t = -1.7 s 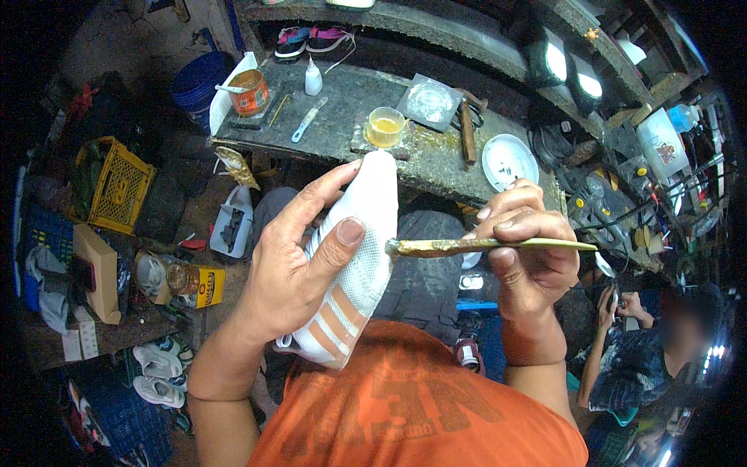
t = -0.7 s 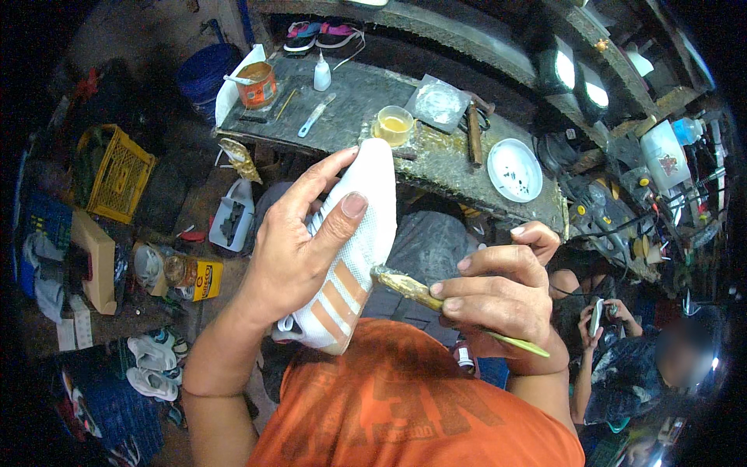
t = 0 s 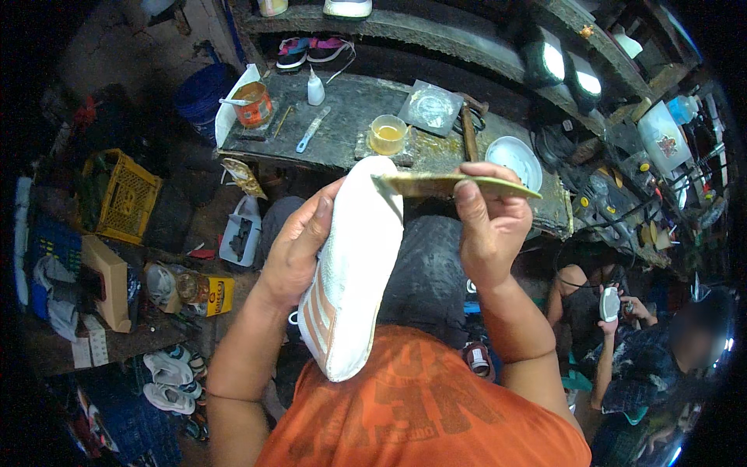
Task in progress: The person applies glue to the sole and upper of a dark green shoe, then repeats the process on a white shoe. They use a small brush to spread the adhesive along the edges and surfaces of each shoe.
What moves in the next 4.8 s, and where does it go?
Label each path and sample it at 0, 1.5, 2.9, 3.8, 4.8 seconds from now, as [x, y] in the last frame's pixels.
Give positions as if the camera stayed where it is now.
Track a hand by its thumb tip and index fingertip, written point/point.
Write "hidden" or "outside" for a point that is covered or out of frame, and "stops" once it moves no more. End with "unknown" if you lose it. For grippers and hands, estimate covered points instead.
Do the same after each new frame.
white sneaker with tan stripes: [354, 266] [310, 230] [357, 268] [355, 263] [347, 259]
glue brush with yellow-green handle: [455, 184] [436, 134] [504, 226] [491, 259] [475, 286]
left hand: [326, 198]/[363, 184] [301, 259]/[280, 201] [332, 366]/[313, 250] [339, 356]/[316, 240] [339, 340]/[310, 222]
right hand: [459, 194]/[464, 168] [442, 131]/[436, 128] [510, 233]/[513, 203] [477, 265]/[486, 248] [463, 292]/[470, 277]

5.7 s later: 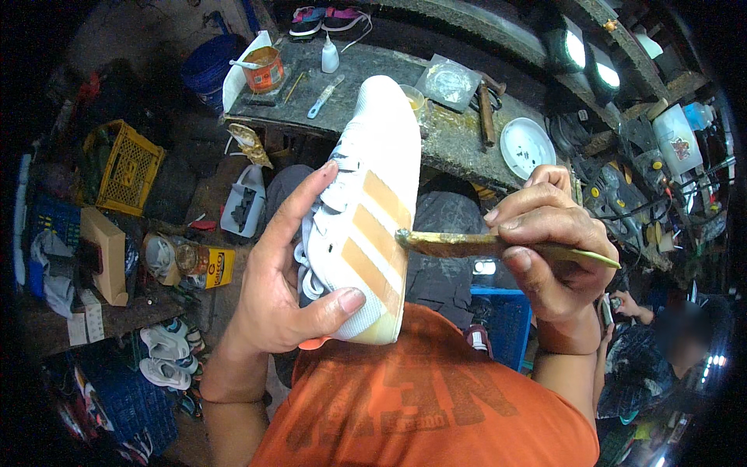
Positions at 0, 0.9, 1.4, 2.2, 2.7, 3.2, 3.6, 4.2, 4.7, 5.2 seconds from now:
white sneaker with tan stripes: [366, 215] [369, 197] [378, 191] [370, 192] [371, 193] [369, 193] [363, 190] [382, 222] [376, 221] [355, 226]
glue brush with yellow-green handle: [505, 246] [518, 233] [512, 261] [503, 239] [509, 226] [500, 244] [489, 276] [501, 182] [462, 233] [449, 247]
left hand: [357, 297]/[327, 168] [365, 259]/[336, 144] [380, 262]/[339, 138] [376, 244]/[334, 142] [376, 249]/[339, 145] [374, 232]/[338, 141] [369, 219]/[334, 142] [326, 243]/[344, 201] [304, 237]/[340, 208] [281, 253]/[318, 215]
right hand: [492, 251]/[502, 233] [538, 242]/[536, 211] [527, 289]/[527, 246] [486, 249]/[499, 225] [489, 239]/[502, 215] [477, 261]/[488, 235] [462, 290]/[467, 268] [521, 192]/[521, 174] [469, 239]/[478, 219] [456, 237]/[466, 226]

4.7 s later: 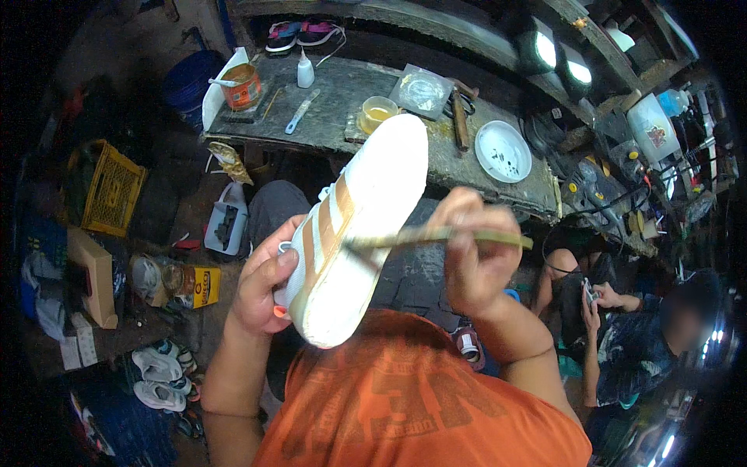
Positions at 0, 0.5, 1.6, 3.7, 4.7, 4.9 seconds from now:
white sneaker with tan stripes: [356, 231] [335, 237] [170, 228] [343, 238] [342, 255] [341, 250]
glue brush with yellow-green handle: [438, 236] [426, 251] [428, 93] [485, 226] [486, 241] [485, 244]
left hand: [287, 250]/[320, 220] [266, 267]/[300, 229] [148, 264]/[141, 243] [344, 302]/[314, 273] [336, 275]/[313, 249] [330, 263]/[316, 241]
right hand: [445, 241]/[453, 222] [433, 241]/[441, 229] [428, 91]/[423, 91] [496, 225]/[481, 205] [482, 253]/[482, 228] [479, 258]/[481, 233]

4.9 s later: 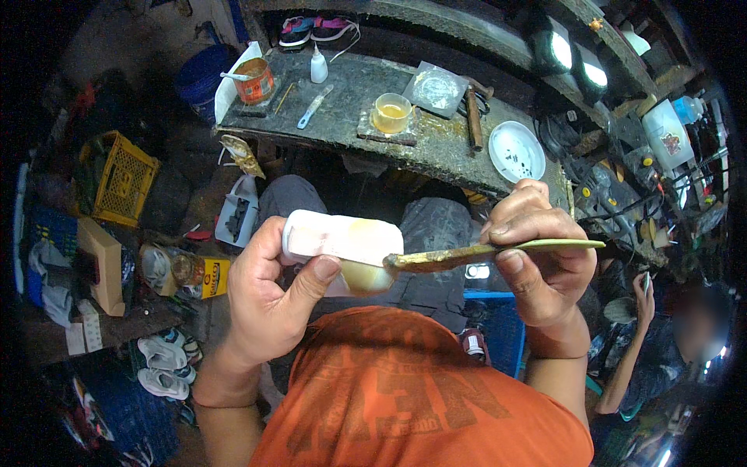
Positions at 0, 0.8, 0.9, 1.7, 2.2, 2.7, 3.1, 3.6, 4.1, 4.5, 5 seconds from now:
white sneaker with tan stripes: [347, 249] [343, 241] [343, 238] [332, 237] [323, 231] [329, 238] [330, 247] [332, 249] [340, 241] [342, 237] [342, 229]
glue brush with yellow-green handle: [493, 249] [479, 273] [479, 272] [477, 201] [479, 231] [511, 198] [505, 195] [503, 214] [493, 235] [488, 237] [482, 239]
left hand: [334, 261]/[321, 238] [330, 236]/[320, 216] [329, 241]/[320, 207] [324, 206]/[314, 200] [313, 209]/[302, 195] [331, 257]/[302, 237] [327, 232]/[309, 215] [332, 205]/[319, 201] [342, 168]/[334, 173] [349, 148]/[342, 161] [355, 131]/[354, 148]
right hand: [485, 263]/[488, 237] [463, 284]/[467, 273] [464, 286]/[468, 271] [509, 216]/[504, 185] [495, 245]/[507, 221] [502, 217]/[510, 175] [497, 207]/[499, 173] [489, 230]/[497, 197] [469, 249]/[482, 228] [465, 250]/[477, 233] [458, 255]/[469, 234]

